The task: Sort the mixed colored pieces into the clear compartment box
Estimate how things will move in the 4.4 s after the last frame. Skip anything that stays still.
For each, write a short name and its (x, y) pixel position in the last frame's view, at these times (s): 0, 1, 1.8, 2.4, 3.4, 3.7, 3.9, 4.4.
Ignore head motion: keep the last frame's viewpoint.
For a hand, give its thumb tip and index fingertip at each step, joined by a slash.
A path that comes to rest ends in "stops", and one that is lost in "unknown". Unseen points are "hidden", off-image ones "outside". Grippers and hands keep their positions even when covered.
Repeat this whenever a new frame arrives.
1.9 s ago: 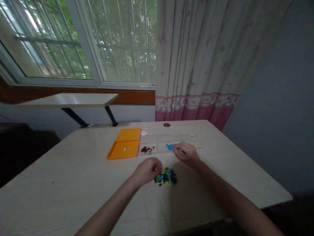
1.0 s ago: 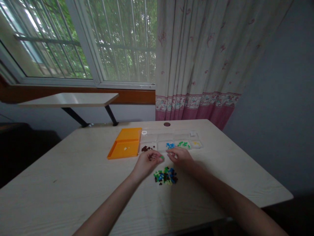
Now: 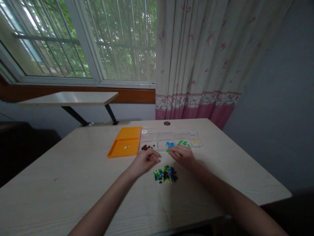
green piece: (168, 151) (172, 148) (181, 142) hidden hidden hidden hidden hidden
white piece: hidden hidden hidden (159, 160) (163, 157) (159, 154) (152, 148) (151, 148)
left hand: (160, 160)/(160, 159) (155, 172)/(156, 175) (153, 170)/(157, 172) (159, 162)/(158, 161) (161, 158)/(162, 159) (157, 155)/(158, 155) (151, 150)/(151, 150) (149, 149)/(150, 149)
right hand: (170, 153)/(168, 151) (175, 149)/(172, 147) (184, 143)/(181, 141) (165, 163)/(164, 161) (165, 160)/(164, 159) (166, 161)/(164, 159) (165, 165)/(163, 166) (160, 174)/(157, 172)

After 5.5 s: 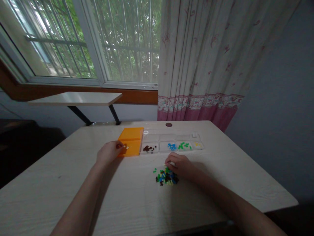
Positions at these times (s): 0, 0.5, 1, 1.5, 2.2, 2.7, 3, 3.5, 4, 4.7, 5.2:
white piece: (166, 164) (166, 161) (165, 161) (155, 149) (129, 145) (127, 146) hidden hidden hidden hidden hidden
yellow piece: hidden hidden hidden hidden hidden hidden (167, 159) (166, 159) (164, 158) (174, 152) (179, 147)
left hand: (124, 147)/(122, 148) (125, 142)/(124, 141) (164, 163)/(164, 163) (153, 150)/(153, 150) (128, 144)/(127, 145) (125, 146)/(125, 144) (158, 156)/(160, 156) (163, 161)/(165, 162) (163, 160)/(164, 161) (153, 168)/(153, 170) (151, 173)/(152, 173)
right hand: (168, 164)/(167, 165) (168, 161)/(168, 162) (168, 160)/(168, 161) (171, 166)/(169, 165) (173, 166)/(171, 166) (171, 163)/(170, 163) (167, 160)/(167, 162) (166, 160)/(166, 163) (167, 160)/(165, 161) (176, 153)/(174, 153) (183, 148)/(181, 149)

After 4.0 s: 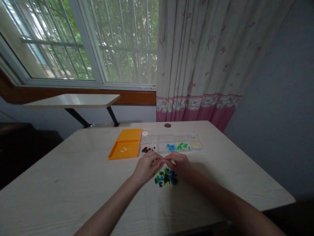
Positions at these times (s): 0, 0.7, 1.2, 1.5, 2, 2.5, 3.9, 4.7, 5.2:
yellow piece: (163, 159) (173, 153) (178, 148) (196, 144) hidden hidden hidden hidden hidden
green piece: (154, 172) (154, 172) (154, 172) (154, 171) (157, 160) (163, 163) (183, 144) hidden hidden
green piece: hidden hidden hidden hidden hidden hidden hidden (167, 159) (174, 151)
left hand: (162, 161)/(163, 162) (152, 169)/(152, 172) (150, 174)/(151, 174) (149, 172)/(151, 174) (155, 161)/(156, 162) (161, 167)/(161, 168) (155, 161)/(155, 163) (160, 164)/(160, 166) (159, 170)/(160, 173)
right hand: (166, 162)/(164, 162) (174, 154)/(173, 154) (181, 149)/(180, 149) (199, 143)/(198, 144) (193, 142)/(192, 143) (165, 168)/(164, 168) (187, 144)/(184, 143) (170, 160)/(168, 160) (176, 152)/(175, 152)

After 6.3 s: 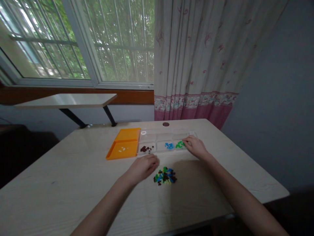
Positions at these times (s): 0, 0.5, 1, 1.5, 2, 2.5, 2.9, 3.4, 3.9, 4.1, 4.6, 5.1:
green piece: hidden (162, 161) (163, 158) (172, 149) (181, 142) hidden hidden hidden hidden hidden hidden hidden
green piece: hidden hidden hidden (160, 165) (160, 164) (161, 158) (163, 160) (172, 148) (181, 141) (181, 141) hidden hidden
left hand: (155, 165)/(157, 167) (163, 162)/(161, 163) (161, 162)/(163, 161) (157, 165)/(162, 165) (158, 165)/(160, 165) (159, 158)/(160, 161) (161, 158)/(161, 163) (158, 167)/(161, 168) (159, 162)/(158, 164) (159, 160)/(159, 162) (164, 157)/(161, 160) (165, 159)/(161, 161)
right hand: (185, 141)/(183, 141) (164, 164)/(163, 162) (167, 159)/(165, 159) (174, 150)/(171, 149) (183, 143)/(180, 142) (177, 149)/(174, 147) (165, 161)/(164, 159) (174, 150)/(171, 147) (183, 142)/(181, 141) (184, 142)/(181, 140) (164, 158)/(163, 157) (165, 159)/(163, 158)

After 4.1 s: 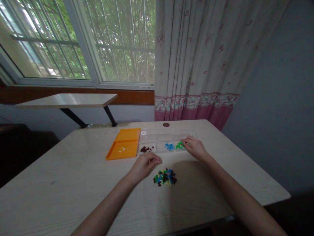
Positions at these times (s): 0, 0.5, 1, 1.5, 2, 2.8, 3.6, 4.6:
green piece: (160, 163) (163, 157) (163, 158) (171, 151) (171, 151) (183, 142) hidden hidden
green piece: hidden hidden hidden hidden hidden hidden (162, 163) (174, 147)
left hand: (160, 161)/(159, 163) (164, 158)/(162, 161) (165, 160)/(161, 162) (160, 170)/(157, 170) (157, 169)/(158, 169) (156, 169)/(158, 170) (160, 164)/(161, 164) (162, 167)/(161, 169)
right hand: (184, 143)/(181, 141) (164, 159)/(164, 158) (165, 160)/(164, 159) (173, 152)/(171, 152) (173, 152)/(170, 151) (185, 142)/(182, 141) (164, 164)/(162, 162) (177, 149)/(174, 147)

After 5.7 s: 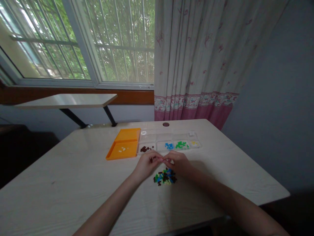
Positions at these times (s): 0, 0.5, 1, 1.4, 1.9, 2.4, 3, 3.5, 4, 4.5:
yellow piece: (163, 159) (163, 158) (164, 159) (172, 150) (173, 151) (195, 141) hidden hidden hidden hidden
dark brown piece: hidden hidden hidden hidden hidden (160, 167) (161, 164) (163, 162) (163, 161) (153, 149)
left hand: (163, 159)/(162, 160) (162, 158)/(162, 159) (164, 160)/(163, 161) (161, 167)/(169, 168) (161, 166)/(161, 168) (159, 168)/(159, 168) (159, 164)/(161, 166) (161, 163)/(162, 164) (162, 162)/(163, 163) (150, 152)/(152, 151)
right hand: (165, 162)/(164, 162) (165, 161)/(164, 160) (166, 161)/(165, 161) (174, 151)/(172, 152) (176, 152)/(174, 152) (197, 139)/(196, 139) (177, 151)/(175, 152) (165, 164)/(164, 162) (165, 163)/(164, 162) (169, 169)/(168, 167)

